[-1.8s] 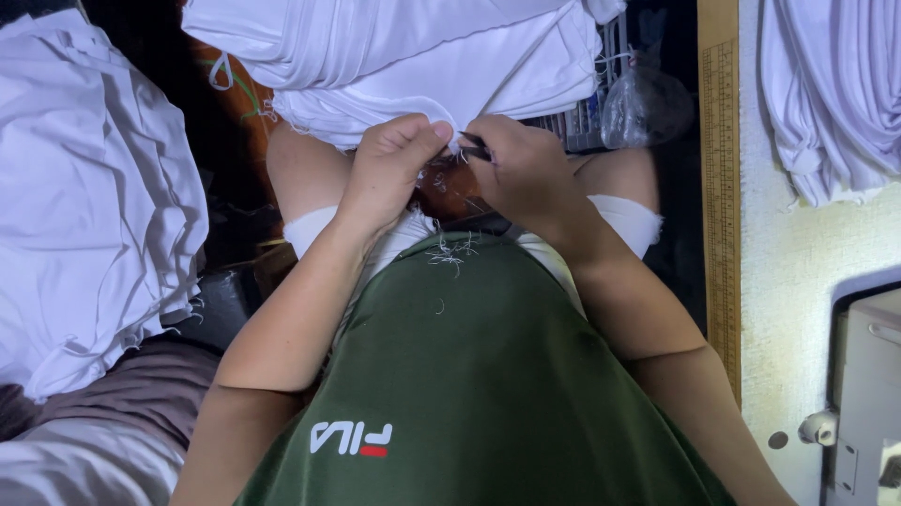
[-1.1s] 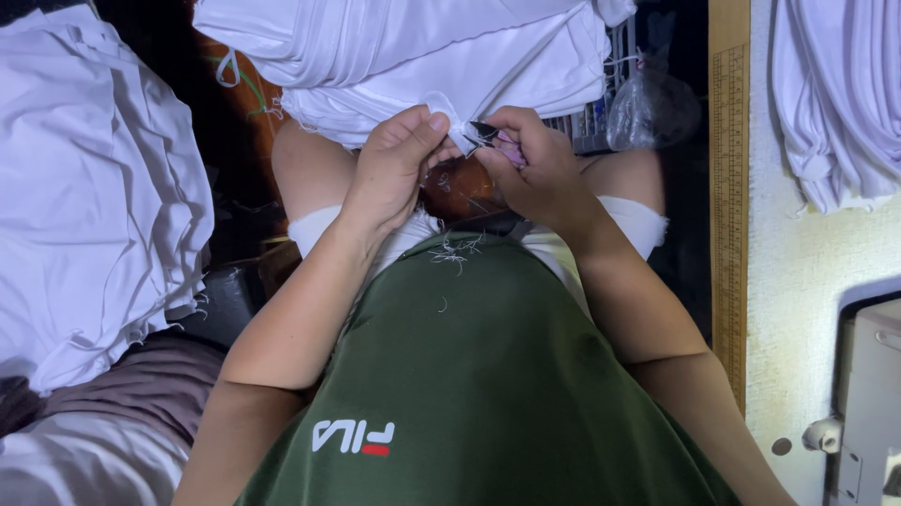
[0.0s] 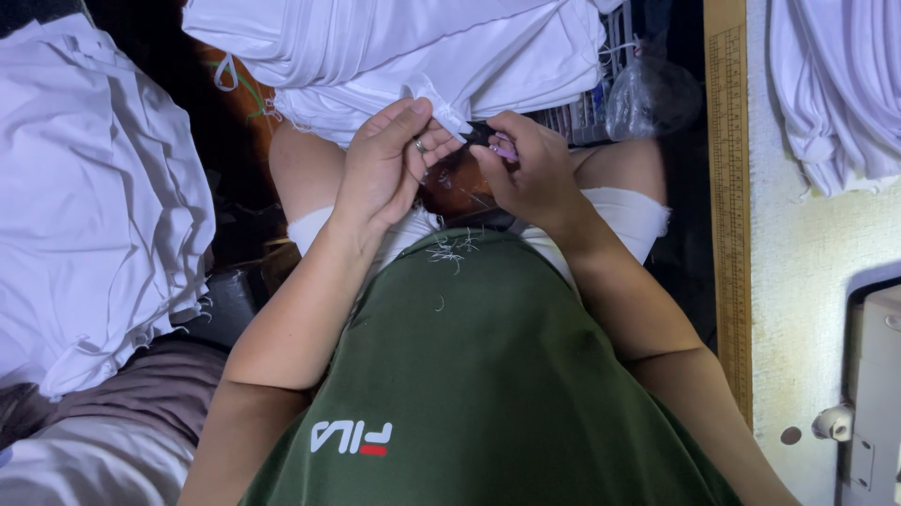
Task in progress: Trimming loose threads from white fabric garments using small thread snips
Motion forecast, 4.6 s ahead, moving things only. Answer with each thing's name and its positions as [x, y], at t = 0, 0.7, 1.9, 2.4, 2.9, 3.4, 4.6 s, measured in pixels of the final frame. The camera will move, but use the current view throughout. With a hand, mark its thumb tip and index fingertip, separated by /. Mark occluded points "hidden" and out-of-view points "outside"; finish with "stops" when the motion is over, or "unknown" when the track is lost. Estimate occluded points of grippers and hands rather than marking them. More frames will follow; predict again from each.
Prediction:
left hand: [423, 105]/[433, 113] [432, 115]/[444, 123] [436, 117]/[448, 122] [441, 120]/[450, 129] [431, 99]/[435, 123] [432, 103]/[438, 126] [432, 108]/[439, 128]
right hand: [471, 147]/[487, 119] [473, 141]/[486, 120] [472, 137]/[482, 119] [457, 145]/[468, 116] [477, 165]/[479, 141] [472, 142]/[488, 117] [468, 138]/[476, 121]

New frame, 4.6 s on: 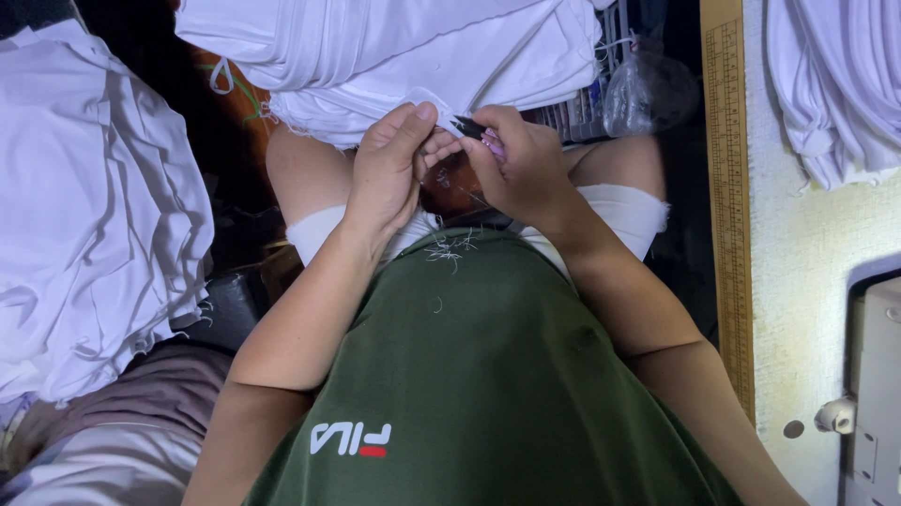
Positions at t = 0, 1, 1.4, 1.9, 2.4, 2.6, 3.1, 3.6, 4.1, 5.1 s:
pink thread snips with black blades: [487, 138] [483, 131] [500, 111] [511, 123] [511, 125] [511, 125] [512, 124] [493, 170] [489, 169] [526, 114]
left hand: [428, 108]/[436, 127] [426, 100]/[439, 112] [428, 111]/[453, 97] [478, 133]/[463, 101] [434, 131]/[440, 112] [482, 140]/[458, 99] [452, 110]/[464, 114] [445, 115]/[456, 125] [452, 124]/[462, 142] [485, 143]/[461, 134]
right hand: [465, 137]/[473, 120] [452, 126]/[463, 109] [476, 100]/[470, 115] [483, 111]/[479, 122] [482, 107]/[481, 119] [482, 108]/[477, 122] [484, 108]/[479, 123] [487, 135]/[466, 158] [484, 139]/[469, 159] [497, 105]/[505, 113]

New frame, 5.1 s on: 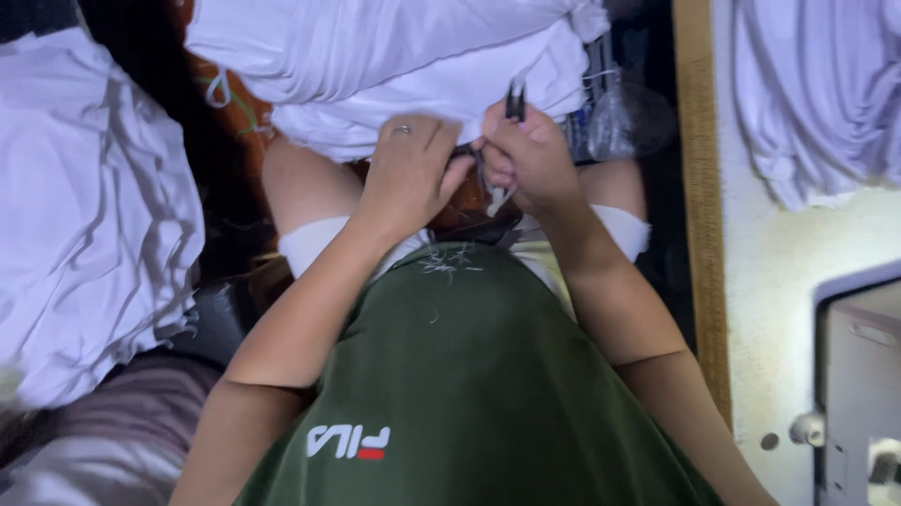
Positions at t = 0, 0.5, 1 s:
pink thread snips with black blades: [512, 129] [742, 146] [783, 237]
white fabric garment: [445, 82] [401, 12] [437, 5]
left hand: [475, 156]/[452, 147] outside outside
right hand: [486, 121]/[493, 129] [714, 145]/[736, 129] [639, 176]/[641, 181]

